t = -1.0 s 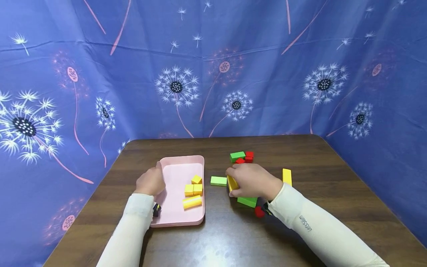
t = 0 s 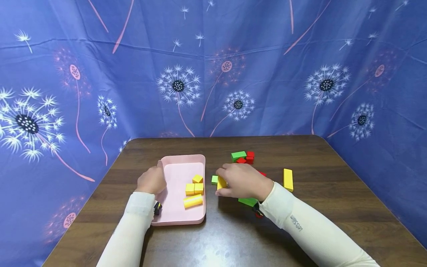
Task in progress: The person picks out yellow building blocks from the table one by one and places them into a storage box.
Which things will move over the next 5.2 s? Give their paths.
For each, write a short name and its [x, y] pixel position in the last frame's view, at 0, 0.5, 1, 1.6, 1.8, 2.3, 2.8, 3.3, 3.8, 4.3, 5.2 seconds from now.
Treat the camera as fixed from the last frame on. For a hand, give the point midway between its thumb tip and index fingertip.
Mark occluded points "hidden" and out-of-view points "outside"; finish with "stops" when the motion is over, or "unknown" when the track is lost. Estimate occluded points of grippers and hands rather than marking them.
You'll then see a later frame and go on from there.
yellow rectangular block: [222, 182] [216, 181] [213, 178] [208, 180] [207, 180] [199, 183] [191, 187] [186, 190] [182, 193] [179, 193] [178, 195]
right hand: [222, 189] [216, 186] [212, 184] [208, 184] [206, 185] [200, 189] [192, 192] [187, 194] [183, 197] [180, 198] [178, 199]

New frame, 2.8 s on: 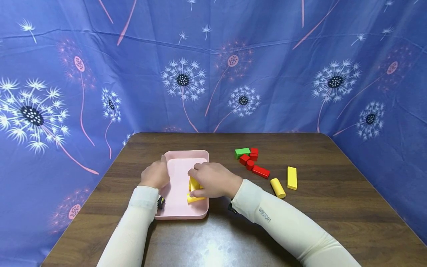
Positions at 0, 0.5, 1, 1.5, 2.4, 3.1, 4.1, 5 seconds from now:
yellow rectangular block: [195, 183] [190, 186] [185, 189] [183, 189] [181, 190] [181, 192] stops
right hand: [196, 188] [191, 190] [187, 193] [184, 193] [182, 195] [182, 198] stops

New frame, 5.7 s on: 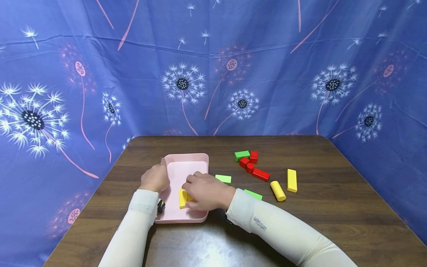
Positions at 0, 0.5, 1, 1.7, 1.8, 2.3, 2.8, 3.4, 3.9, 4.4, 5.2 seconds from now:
right hand: [190, 200] [197, 199] [205, 196] [220, 196] [224, 196] [234, 192] [247, 183] [259, 184] [265, 184] [272, 186] [277, 188]

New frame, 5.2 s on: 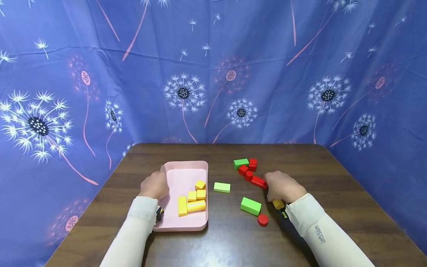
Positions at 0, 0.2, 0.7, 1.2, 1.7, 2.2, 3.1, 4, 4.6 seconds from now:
yellow cylinder block: [278, 203] [278, 203] [279, 207] [280, 208] [273, 199] [267, 191] [260, 186] [257, 188] [251, 190]
right hand: [276, 195] [276, 195] [276, 195] [276, 197] [277, 196] [275, 192] [261, 184] [255, 185] [248, 186]

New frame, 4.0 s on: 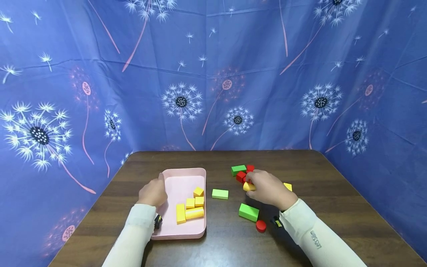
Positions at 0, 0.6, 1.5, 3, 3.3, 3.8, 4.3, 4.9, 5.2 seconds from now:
yellow cylinder block: [250, 187] [243, 188] [222, 183] [201, 187] [197, 191] [193, 200] [191, 206] [191, 214] [191, 215]
right hand: [252, 190] [245, 191] [223, 186] [202, 192] [200, 195] [196, 203] [195, 210] [195, 218] [194, 219]

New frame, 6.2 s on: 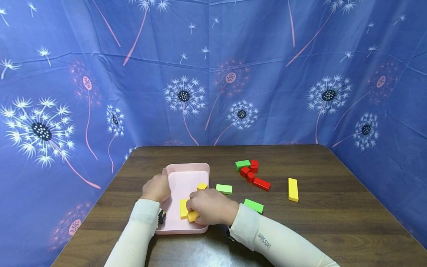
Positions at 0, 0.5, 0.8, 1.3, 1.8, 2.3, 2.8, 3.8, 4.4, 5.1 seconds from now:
right hand: [197, 219] [197, 220] [197, 220] [200, 216] [209, 209] [229, 207] [245, 196] [281, 183] [288, 185] [293, 188]

